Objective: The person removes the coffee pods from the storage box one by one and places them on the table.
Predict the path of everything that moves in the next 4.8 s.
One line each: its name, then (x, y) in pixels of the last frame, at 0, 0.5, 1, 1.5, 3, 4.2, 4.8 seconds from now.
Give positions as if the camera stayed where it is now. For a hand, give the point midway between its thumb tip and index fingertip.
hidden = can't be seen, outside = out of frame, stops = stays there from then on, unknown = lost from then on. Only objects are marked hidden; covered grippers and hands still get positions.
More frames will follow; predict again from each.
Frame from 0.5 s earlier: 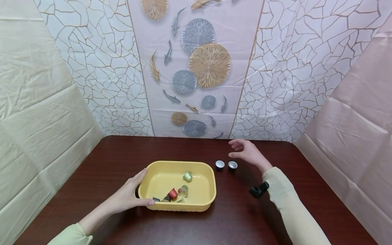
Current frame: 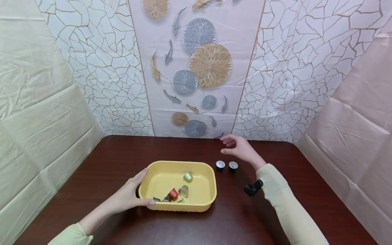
right hand: (224, 145) (217, 144) (209, 144) (200, 146) (191, 171) (189, 181) (190, 183)

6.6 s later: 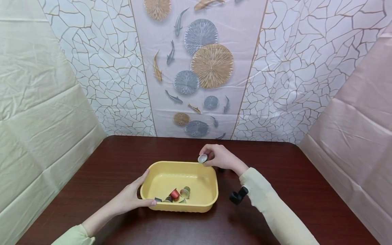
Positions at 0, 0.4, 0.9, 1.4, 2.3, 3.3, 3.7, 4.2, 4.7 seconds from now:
light green coffee pod: (203, 159) (211, 154) (218, 157) (222, 164) (224, 174) stops
right hand: (206, 160) (213, 154) (221, 157) (225, 164) (226, 173) stops

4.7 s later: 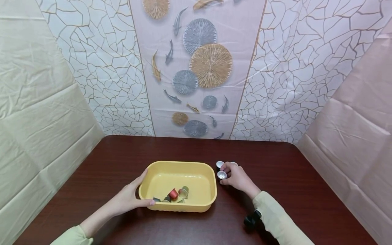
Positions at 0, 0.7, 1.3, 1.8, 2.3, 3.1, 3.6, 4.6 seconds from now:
right hand: (224, 175) (226, 174) (226, 169) (222, 163) (214, 160) (200, 168) (193, 174) (187, 193)

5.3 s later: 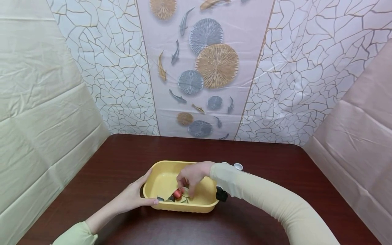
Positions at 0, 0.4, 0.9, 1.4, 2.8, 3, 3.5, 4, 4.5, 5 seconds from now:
olive gold coffee pod: (186, 191) (184, 186) (185, 178) (188, 172) (218, 161) (223, 164) (233, 168) (237, 173) (239, 178) (240, 178)
right hand: (192, 193) (191, 188) (188, 182) (190, 174) (219, 162) (224, 164) (234, 169) (239, 173) (242, 177) (242, 177)

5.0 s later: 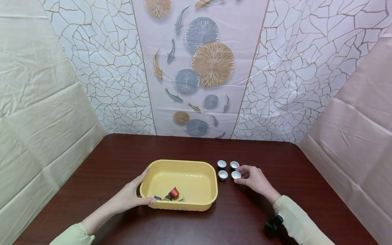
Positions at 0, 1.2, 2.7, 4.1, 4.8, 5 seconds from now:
right hand: (238, 175) (239, 175) (242, 171) (221, 152) (200, 150) (196, 149)

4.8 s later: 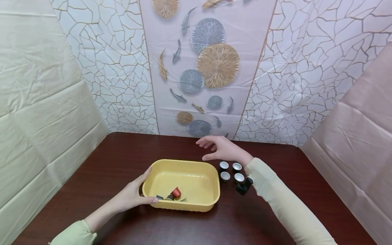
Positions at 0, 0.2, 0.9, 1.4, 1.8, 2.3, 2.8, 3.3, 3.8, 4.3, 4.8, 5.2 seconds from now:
red coffee pod: (177, 193) (177, 193) (177, 193) (177, 193) (177, 193) (176, 193) (174, 192) (175, 186) (177, 176) (180, 173) (185, 165) (189, 159)
right hand: (203, 150) (199, 150) (187, 159) (179, 177) (178, 184) (178, 192) (179, 195) (180, 190) (181, 180) (183, 176) (186, 168) (191, 162)

